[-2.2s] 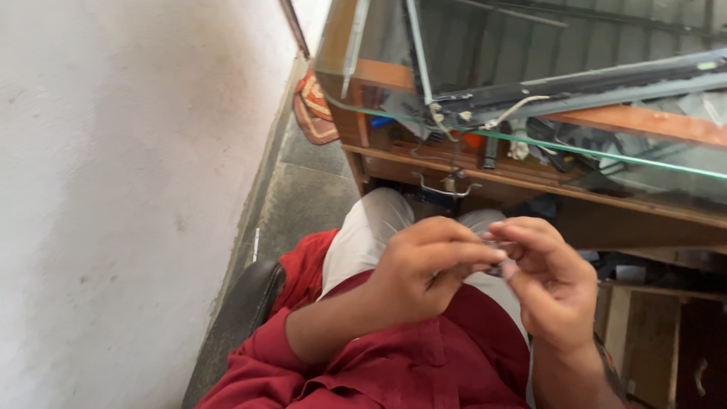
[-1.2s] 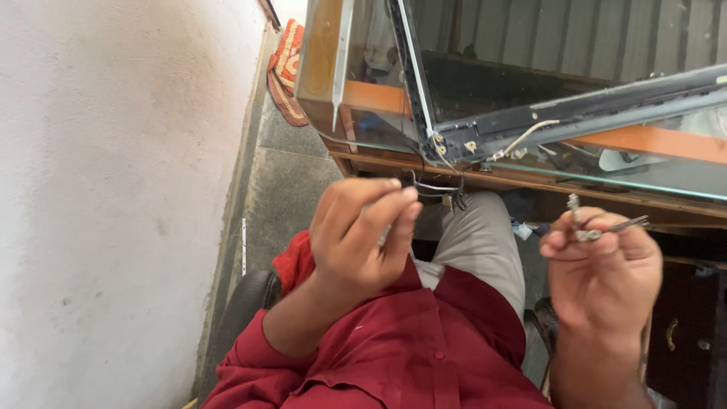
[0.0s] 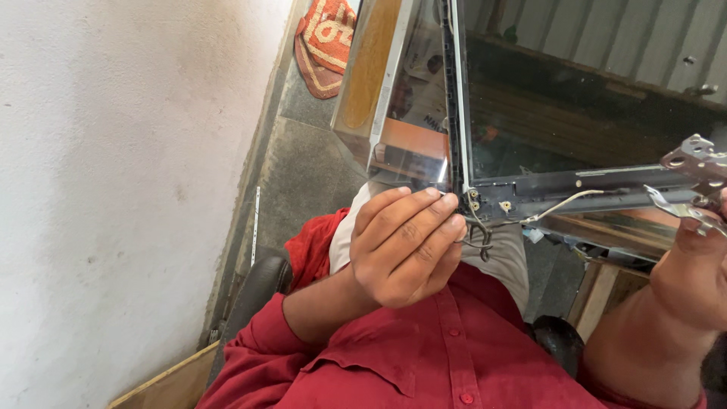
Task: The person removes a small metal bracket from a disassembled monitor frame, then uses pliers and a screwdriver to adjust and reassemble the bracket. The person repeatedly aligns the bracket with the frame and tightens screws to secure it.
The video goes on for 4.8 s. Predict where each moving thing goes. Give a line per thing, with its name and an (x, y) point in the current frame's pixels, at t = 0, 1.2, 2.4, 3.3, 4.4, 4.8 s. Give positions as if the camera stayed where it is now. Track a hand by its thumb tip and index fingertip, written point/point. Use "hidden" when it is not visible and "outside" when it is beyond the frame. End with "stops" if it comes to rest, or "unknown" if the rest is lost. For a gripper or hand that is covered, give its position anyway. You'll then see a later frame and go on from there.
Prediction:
small metal hinge bracket: (695, 184) (683, 191) (677, 196) (674, 202) (518, 238) (514, 240)
left hand: (457, 224)/(457, 214) (470, 234)/(474, 228) (446, 220)/(474, 201) (448, 212)/(467, 203) (446, 224)/(463, 221) (434, 219)/(441, 224)
right hand: (693, 215)/(699, 199) (675, 224)/(685, 206) (649, 232)/(665, 216) (632, 243)/(654, 228) (542, 247)/(563, 230) (539, 247)/(556, 226)

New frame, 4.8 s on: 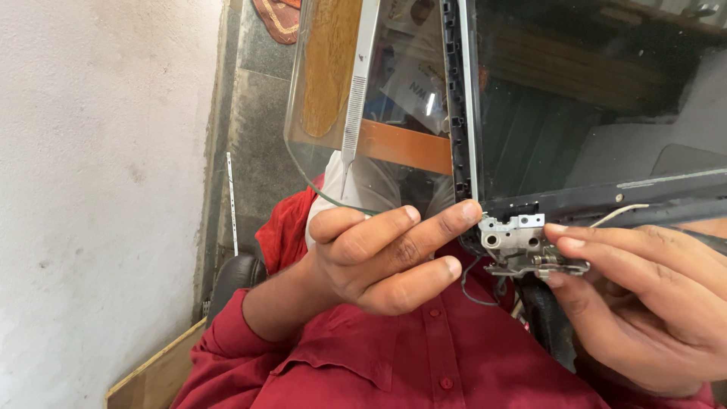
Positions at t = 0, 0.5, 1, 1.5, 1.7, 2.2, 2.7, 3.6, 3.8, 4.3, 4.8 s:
small metal hinge bracket: (524, 247) (529, 236) (525, 242) (520, 244) (514, 239) (511, 221) (513, 220) (516, 245) (517, 247) (524, 250) (526, 252)
left hand: (432, 243)/(441, 253) (422, 251)/(432, 264) (460, 274)/(459, 242) (485, 259)/(486, 227) (481, 252)/(487, 225) (500, 243)/(496, 216) (491, 237)/(490, 214) (489, 254)/(498, 215) (490, 254)/(493, 217) (513, 240)/(500, 213) (520, 233)/(502, 213)
right hand: (554, 254)/(577, 234) (563, 255)/(579, 223) (558, 259)/(583, 227) (550, 260)/(584, 234) (546, 254)/(572, 230) (530, 227)/(550, 213) (539, 231)/(564, 224) (540, 255)/(575, 244) (533, 272)/(578, 240) (517, 267)/(614, 224) (529, 262)/(622, 229)

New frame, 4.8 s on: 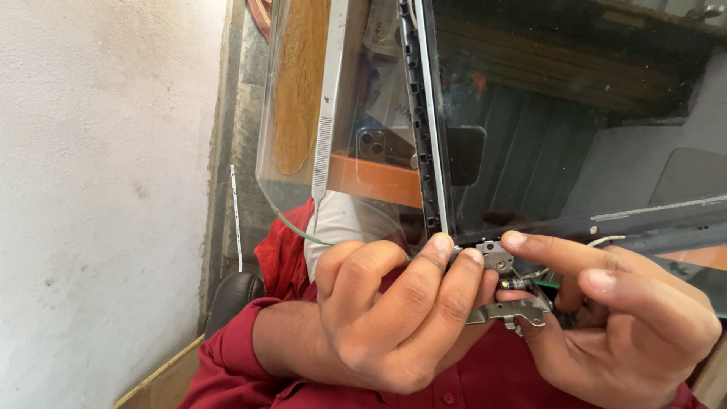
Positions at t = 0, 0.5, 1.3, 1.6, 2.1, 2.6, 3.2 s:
small metal hinge bracket: (504, 282) (507, 281) (492, 285) (488, 287) (486, 286) (487, 284) (503, 283)
left hand: (494, 266)/(474, 247) (487, 269)/(474, 250) (473, 282)/(431, 289) (467, 292)/(442, 284) (451, 277)/(452, 260) (446, 266)/(456, 251) (465, 276)/(454, 254)
right hand: (514, 286)/(600, 259) (521, 284)/(595, 276) (549, 292)/(513, 272) (542, 294)/(500, 270) (546, 291)/(500, 271) (543, 285)/(497, 264) (545, 302)/(558, 294)

